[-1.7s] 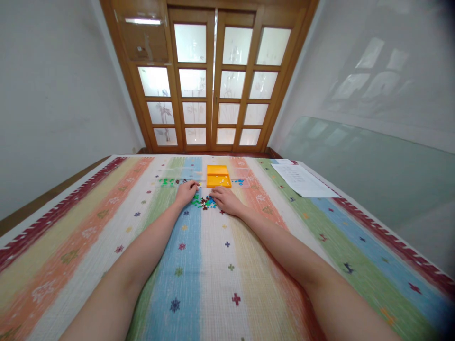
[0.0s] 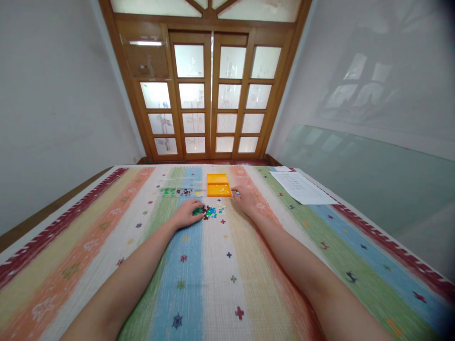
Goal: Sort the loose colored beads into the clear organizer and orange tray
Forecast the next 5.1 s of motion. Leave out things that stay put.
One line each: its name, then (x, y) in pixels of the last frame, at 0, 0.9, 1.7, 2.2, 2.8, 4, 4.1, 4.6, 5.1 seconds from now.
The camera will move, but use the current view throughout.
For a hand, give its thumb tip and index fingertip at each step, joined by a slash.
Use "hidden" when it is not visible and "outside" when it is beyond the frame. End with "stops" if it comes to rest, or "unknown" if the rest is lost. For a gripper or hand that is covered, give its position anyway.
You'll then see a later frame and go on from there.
small green bead: hidden (204, 210) (177, 190) hidden hidden hidden hidden hidden hidden
small green bead: hidden hidden hidden hidden (193, 206) (188, 198) (185, 196) (164, 190) hidden
left hand: (203, 215)/(206, 208) (202, 212)/(208, 211) (178, 192)/(180, 188) (189, 202)/(193, 200) (195, 208)/(194, 208) (188, 200)/(189, 200) (185, 197)/(186, 196) (164, 189)/(165, 188) (189, 199)/(190, 193)
right hand: (234, 192)/(231, 192) (230, 195)/(227, 196) (225, 202)/(222, 203) (225, 203)/(222, 204) (223, 204)/(221, 206) (222, 206)/(219, 203) stops

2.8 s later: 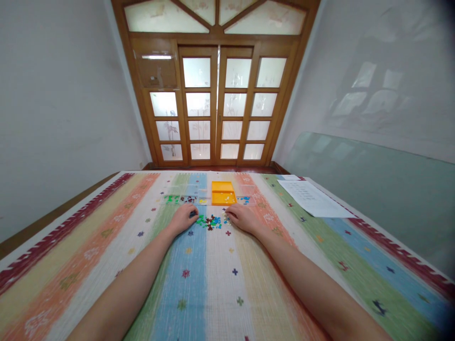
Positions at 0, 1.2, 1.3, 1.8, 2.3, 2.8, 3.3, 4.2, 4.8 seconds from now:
small green bead: (197, 214) (192, 205) (188, 203) (168, 197) hidden hidden hidden hidden hidden
left hand: (199, 217)/(198, 217) (192, 208)/(193, 208) (188, 204)/(190, 204) (168, 196)/(169, 194) (193, 207)/(194, 200) (212, 226)/(212, 210) (214, 226)/(213, 211) (208, 222)/(212, 214) (207, 220)/(211, 214)
right hand: (228, 214)/(226, 216) (227, 216)/(223, 212) (227, 216)/(223, 211) (227, 216)/(223, 212) (225, 217)/(222, 211) (217, 228)/(214, 213) (219, 226)/(216, 213) (224, 217)/(220, 217) (222, 217)/(218, 217)

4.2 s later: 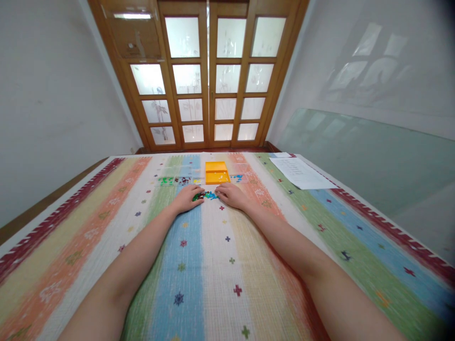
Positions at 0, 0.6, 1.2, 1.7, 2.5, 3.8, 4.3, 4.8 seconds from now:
small dark brown bead: hidden hidden hidden hidden hidden (205, 197) (205, 196) (198, 186)
left hand: (204, 201)/(207, 192) (203, 199)/(206, 193) (202, 198)/(205, 193) (199, 194)/(202, 192) (194, 193)/(199, 193) (204, 200)/(208, 201) (206, 201)/(207, 202) (197, 189)/(200, 188)
right hand: (218, 194)/(215, 195) (217, 195)/(213, 195) (214, 197)/(209, 192) (213, 197)/(207, 192) (224, 183)/(220, 175) (221, 187)/(218, 181) stops

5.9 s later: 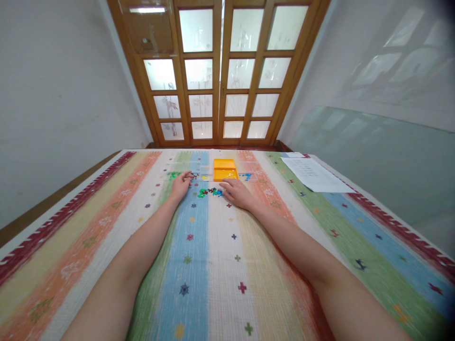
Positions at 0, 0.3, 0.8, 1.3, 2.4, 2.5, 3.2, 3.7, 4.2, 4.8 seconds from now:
small green bead: hidden hidden hidden (203, 191) (173, 174) (174, 175) hidden hidden hidden hidden
left hand: (190, 180)/(192, 172) (197, 191)/(203, 190) (201, 192)/(206, 191) (204, 192)/(206, 192) (172, 172)/(173, 172) (173, 173)/(173, 171) (202, 197)/(204, 197) (199, 196)/(203, 195) (199, 196)/(203, 195) (204, 194)/(206, 194)

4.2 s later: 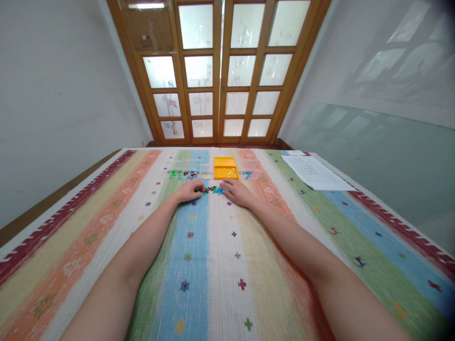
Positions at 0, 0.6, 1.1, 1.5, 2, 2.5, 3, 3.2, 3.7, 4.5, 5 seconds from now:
small pale bead: hidden hidden hidden hidden (218, 191) (222, 186) (232, 174) (233, 174) hidden hidden hidden
left hand: (199, 194)/(204, 193) (204, 192)/(206, 193) (210, 191)/(212, 192) (207, 190)/(210, 190) stops
right hand: (223, 192)/(220, 187) (223, 192)/(219, 187) (222, 193)/(217, 189) (218, 197)/(214, 196) (220, 195)/(218, 196) (224, 188)/(223, 189) (236, 177)/(233, 171) (236, 177)/(233, 172) (225, 188)/(223, 186) (224, 189)/(222, 192) (224, 189)/(221, 191)

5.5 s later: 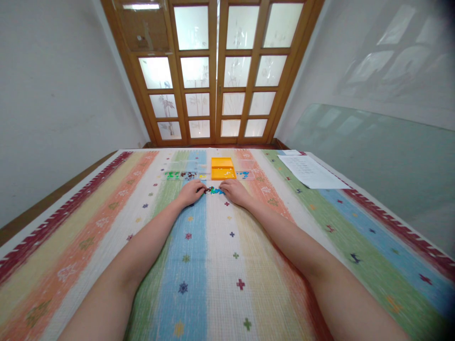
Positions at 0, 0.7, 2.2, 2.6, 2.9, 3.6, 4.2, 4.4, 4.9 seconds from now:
small blue bead: (220, 189) (227, 176) (241, 172) hidden hidden hidden hidden hidden hidden
left hand: (205, 190)/(208, 191) (205, 190)/(208, 191) (204, 189)/(207, 190) (206, 192)/(212, 189) (207, 193)/(214, 191) (206, 192)/(211, 191) (200, 184)/(205, 184) (198, 189)/(203, 189) (196, 189)/(198, 189)
right hand: (222, 189)/(218, 191) (228, 182)/(224, 176) (242, 172)/(239, 170) (241, 174)/(239, 171) (239, 176)/(236, 172) (235, 178)/(233, 175) stops

